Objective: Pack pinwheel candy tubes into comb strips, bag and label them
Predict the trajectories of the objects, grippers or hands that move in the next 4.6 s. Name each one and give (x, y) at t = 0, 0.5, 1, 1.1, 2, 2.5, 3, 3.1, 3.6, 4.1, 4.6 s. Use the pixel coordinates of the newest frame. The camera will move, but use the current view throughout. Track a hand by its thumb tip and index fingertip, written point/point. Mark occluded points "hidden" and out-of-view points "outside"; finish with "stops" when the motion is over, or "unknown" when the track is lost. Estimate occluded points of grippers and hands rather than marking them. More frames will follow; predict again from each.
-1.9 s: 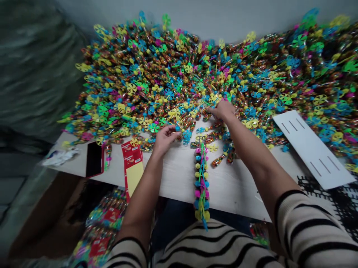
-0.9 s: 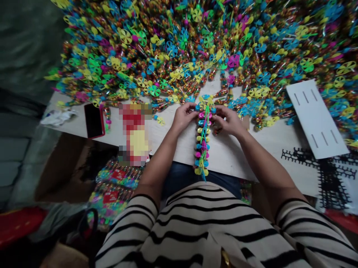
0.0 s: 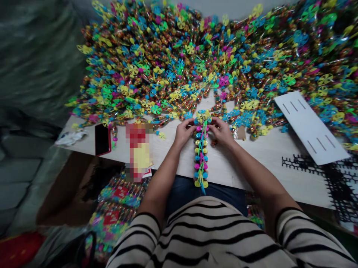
pink pinwheel candy tube: hidden hidden hidden hidden hidden hidden hidden hidden (185, 88) (180, 111) (200, 93)
pink pinwheel candy tube: hidden hidden hidden hidden hidden hidden hidden hidden hidden (225, 89) (206, 93)
left hand: (196, 127)/(197, 122) (195, 128)/(196, 124) (194, 128)/(198, 122) (194, 128)/(198, 122) (202, 97)/(202, 95) (199, 100)/(200, 98) (201, 94)/(203, 88) (204, 88)/(206, 77) (193, 94)/(191, 92) (185, 113)/(184, 110) (207, 99)/(203, 95)
right hand: (208, 126)/(206, 120) (206, 127)/(203, 124) (202, 128)/(204, 127) (203, 129)/(203, 127) (206, 88)/(211, 86) (237, 87)/(242, 83) (219, 76)/(218, 77) (218, 72)/(217, 72) (214, 85)/(215, 81) (226, 82)/(228, 79) (197, 80)/(200, 73)

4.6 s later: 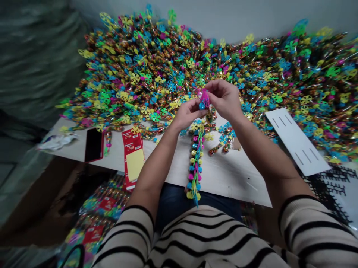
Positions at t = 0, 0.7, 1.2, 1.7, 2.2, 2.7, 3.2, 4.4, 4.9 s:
comb strip of pinwheel candy tubes: (196, 164) (196, 164) (196, 164) (195, 166) (194, 171) (194, 164) (194, 164) (212, 169) (212, 171)
pink pinwheel candy tube: (202, 105) (201, 106) (194, 123) (191, 130) (190, 132) hidden hidden hidden hidden
pink pinwheel candy tube: (208, 106) (212, 105) (206, 125) (200, 130) (196, 132) hidden hidden hidden hidden
white slotted card: (295, 140) (295, 140) (295, 140) (295, 140) (295, 140) (295, 140) (298, 132) (215, 200) (213, 203)
left hand: (208, 111)/(205, 107) (202, 111)/(199, 106) (193, 129)/(196, 125) (188, 134)/(191, 130) (187, 137)/(190, 129) (183, 145)/(181, 139) (183, 147)/(181, 139) (204, 157)/(198, 142) (199, 152)/(190, 140)
right hand: (201, 93)/(203, 87) (207, 114)/(205, 112) (205, 132)/(205, 129) (201, 133)/(199, 130) (201, 134)/(199, 132) (213, 126)/(211, 122) (285, 137)/(306, 133) unknown

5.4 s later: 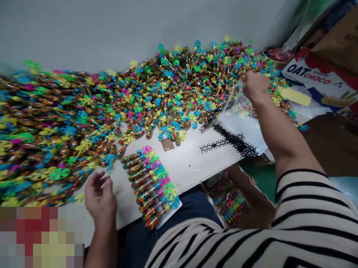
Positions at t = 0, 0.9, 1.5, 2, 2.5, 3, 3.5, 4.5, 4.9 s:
clear plastic bag: (232, 104) (126, 149) (84, 151) (95, 159) (99, 155) (88, 122) (128, 139) (126, 143) (126, 142)
left hand: (110, 177)/(100, 171) (94, 147)/(98, 147) (54, 159)/(41, 168) (54, 170)/(61, 170) (61, 175)/(70, 175) (24, 147)/(31, 150) (121, 167)/(123, 172) (121, 162)/(121, 161) (127, 167)/(125, 165)
right hand: (252, 69)/(249, 83) (110, 146)/(99, 138) (111, 142)/(123, 140) (113, 151)/(101, 138) (120, 132)/(125, 135) (118, 108)/(112, 97) (146, 152)/(141, 147) (141, 151)/(144, 147) (141, 151)/(152, 148)

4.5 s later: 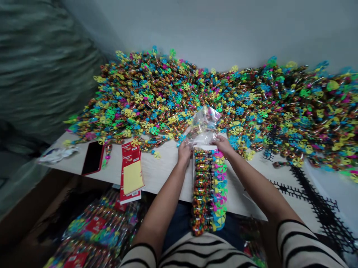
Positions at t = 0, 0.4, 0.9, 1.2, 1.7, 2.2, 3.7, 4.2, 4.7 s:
comb strip of pinwheel candy tubes: (209, 190) (209, 190) (209, 190) (209, 190) (209, 190) (220, 197) (178, 175) (189, 177) (180, 183)
white slotted card: (206, 149) (206, 149) hidden hidden hidden hidden (197, 181) (340, 201) (283, 160)
clear plastic bag: (204, 128) (204, 128) (208, 131) (209, 143) (211, 195) (213, 195) (188, 168) (189, 171) (181, 175)
left hand: (194, 142)/(192, 139) (195, 147)/(193, 145) (194, 154)/(194, 157) (191, 159)/(193, 158) (191, 215)/(196, 206) (188, 222)/(192, 204) (184, 193)/(178, 178) (184, 200)/(180, 187) (175, 216)/(173, 217)
right hand: (211, 141)/(214, 139) (212, 142)/(221, 144) (223, 158)/(223, 159) (228, 172)/(226, 175) (231, 250)/(233, 257) (230, 240)/(223, 218) (222, 226)/(212, 221) (349, 245)/(338, 219) (196, 181)/(198, 175)

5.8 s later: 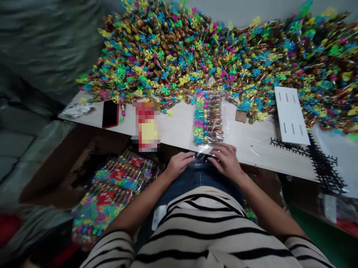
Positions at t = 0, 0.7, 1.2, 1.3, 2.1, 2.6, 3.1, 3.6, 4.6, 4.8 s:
comb strip of pinwheel candy tubes: (209, 118) (209, 118) (209, 118) (209, 118) (207, 118) (206, 117) (234, 120) (215, 142) (217, 139) (217, 139)
clear plastic bag: (209, 124) (209, 125) (206, 129) (205, 131) (207, 121) (206, 119) (234, 122) (216, 143) (217, 139) (217, 139)
yellow backing sheet with red labels: (148, 126) (148, 126) (148, 126) (148, 126) (148, 126) (148, 126) (148, 126) (148, 126) (136, 128) (137, 127)
left hand: (191, 162)/(196, 161) (195, 160)/(196, 162) (188, 162)/(188, 155) (188, 157)/(190, 150) (193, 131)/(191, 136) (192, 129)/(189, 136) (201, 119)/(193, 114) (167, 124)/(163, 121) (131, 124)/(126, 125) (134, 126)/(128, 127)
right hand: (209, 159)/(209, 152) (205, 171)/(209, 175) (265, 197)/(261, 188) (254, 183)/(251, 173) (222, 138)/(224, 144) (213, 142)/(215, 128) (252, 130)/(255, 128) (235, 130)/(240, 127) (198, 141)/(195, 137) (192, 143)/(189, 138)

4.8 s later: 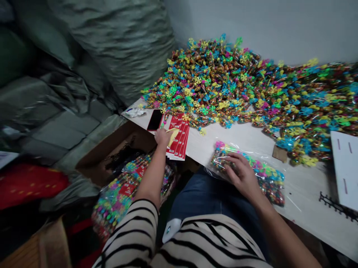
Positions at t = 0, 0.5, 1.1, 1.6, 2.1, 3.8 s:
yellow backing sheet with red labels: (174, 134) (207, 141) (240, 175) (245, 180) (246, 181) (208, 149)
left hand: (172, 132)/(167, 132) (199, 147)/(195, 147) (244, 154)/(240, 155) (251, 160)/(250, 161) (248, 159)/(247, 163) (207, 135)/(209, 137)
right hand: (227, 166)/(224, 161) (230, 158)/(228, 150) (250, 173)/(250, 165) (254, 171)/(252, 167) (257, 174)/(254, 172) (257, 211)/(250, 218)

